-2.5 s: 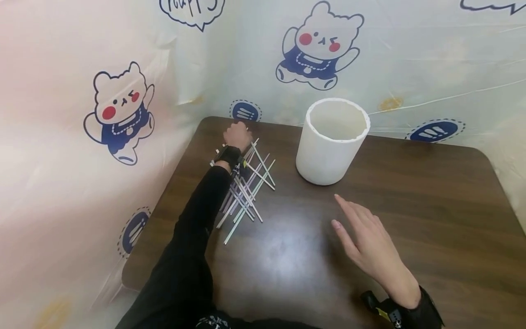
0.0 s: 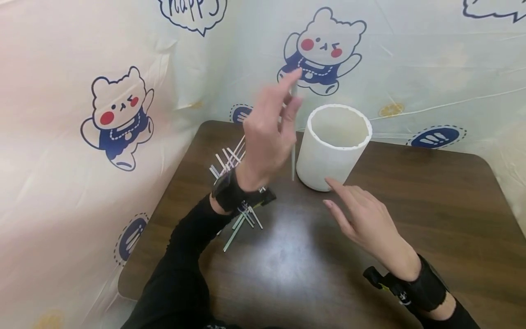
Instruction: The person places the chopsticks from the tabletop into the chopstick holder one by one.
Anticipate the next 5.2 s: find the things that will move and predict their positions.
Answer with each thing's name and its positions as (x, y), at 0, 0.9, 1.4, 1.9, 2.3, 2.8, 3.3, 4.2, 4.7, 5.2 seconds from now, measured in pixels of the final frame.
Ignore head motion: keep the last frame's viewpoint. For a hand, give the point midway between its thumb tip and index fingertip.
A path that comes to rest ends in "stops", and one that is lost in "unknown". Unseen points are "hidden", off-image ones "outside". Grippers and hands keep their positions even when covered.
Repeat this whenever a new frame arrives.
pale green chopstick: (294, 133) (331, 109) (347, 100) (342, 115) (339, 131) (338, 138) (337, 139) stops
left hand: (299, 83) (348, 116) (363, 69) (354, 87) (348, 108) (332, 130) (328, 139) (267, 109) (227, 136) (226, 146)
right hand: (326, 193) (326, 152) (336, 129) (336, 137) (338, 140) (339, 140) (338, 140) (337, 149) (322, 171) (320, 182)

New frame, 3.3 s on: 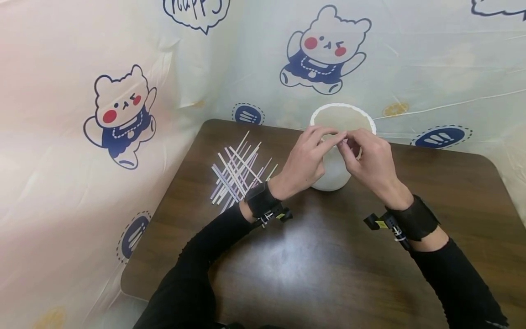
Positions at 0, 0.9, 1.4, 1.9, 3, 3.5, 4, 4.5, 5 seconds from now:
white chopstick: (249, 170) (249, 170) (249, 170) (249, 170) (245, 159) (261, 141) hidden hidden hidden
left hand: (332, 139) (269, 108) (229, 135) (228, 145) (229, 117) (250, 82) (309, 177) (323, 186) (340, 110)
right hand: (341, 140) (341, 150) (325, 171) (323, 183) (321, 181) (312, 182) (308, 192) (320, 183) (330, 125)

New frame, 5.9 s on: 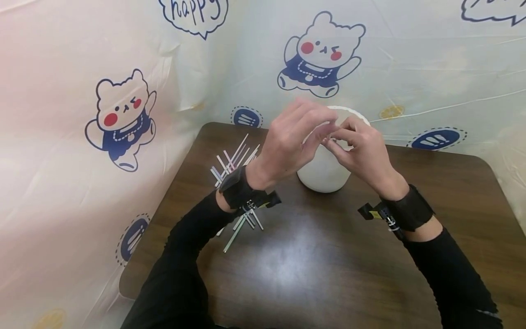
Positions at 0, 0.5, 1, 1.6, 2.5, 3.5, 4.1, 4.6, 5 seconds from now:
lavender chopstick: hidden hidden hidden hidden (238, 181) (238, 179) (241, 159) (268, 149) (300, 170)
left hand: (337, 121) (334, 138) (322, 139) (319, 145) (239, 129) (224, 151) (232, 119) (278, 119) (302, 165)
right hand: (325, 137) (327, 139) (325, 140) (327, 142) (317, 147) (290, 200) (296, 185) (288, 181) (293, 203)

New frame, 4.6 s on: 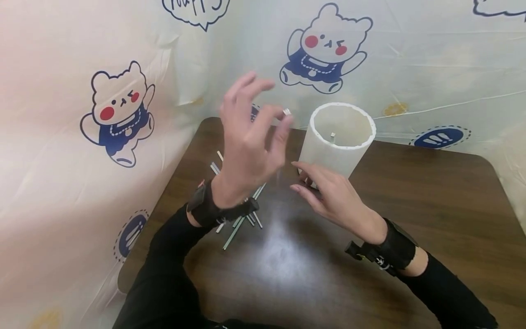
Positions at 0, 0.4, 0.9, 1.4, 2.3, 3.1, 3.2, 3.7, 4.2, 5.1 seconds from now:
lavender chopstick: (282, 150) (309, 170) (311, 170) (341, 152) (345, 140) hidden hidden hidden (337, 145) (337, 144)
left hand: (284, 115) (309, 165) (313, 163) (321, 160) (331, 144) (330, 149) (330, 150) (327, 153) (303, 136) (226, 159)
right hand: (291, 179) (296, 202) (295, 197) (336, 149) (338, 146) (340, 146) (340, 146) (339, 146) (336, 152) (313, 173)

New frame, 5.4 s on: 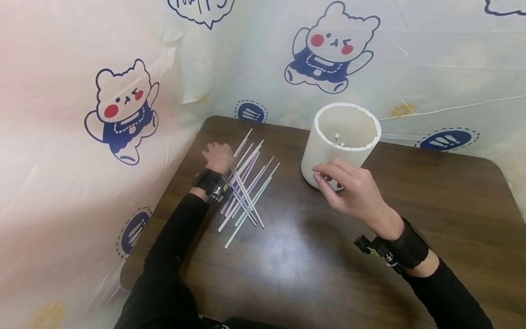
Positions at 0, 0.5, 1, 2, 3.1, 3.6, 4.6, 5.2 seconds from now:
white chopstick: (247, 196) (247, 196) (246, 195) (256, 172) (307, 192) (327, 170) (354, 141) hidden
left hand: (228, 160) (232, 160) (233, 162) (243, 127) (308, 188) (317, 180) (345, 144) (339, 148)
right hand: (314, 177) (314, 181) (307, 189) (308, 186) (303, 192) (327, 164) (349, 148) (345, 146)

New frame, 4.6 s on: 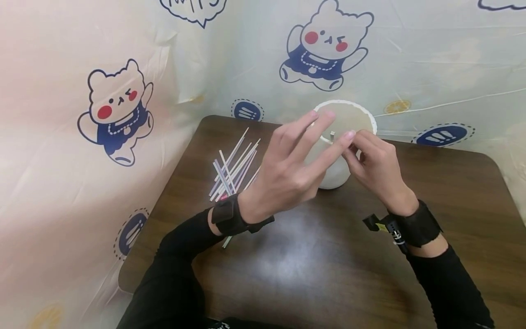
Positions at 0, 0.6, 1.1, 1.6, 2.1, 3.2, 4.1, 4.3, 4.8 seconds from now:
cream chopstick: (230, 181) (230, 181) (230, 181) (230, 181) (230, 181) (231, 184) (251, 150) (276, 173) (295, 189)
left hand: (339, 142) (334, 146) (329, 147) (312, 141) (231, 126) (219, 148) (256, 114) (270, 149) (291, 198)
right hand: (344, 146) (340, 144) (338, 142) (336, 146) (330, 156) (322, 170) (302, 182) (295, 190) (298, 193)

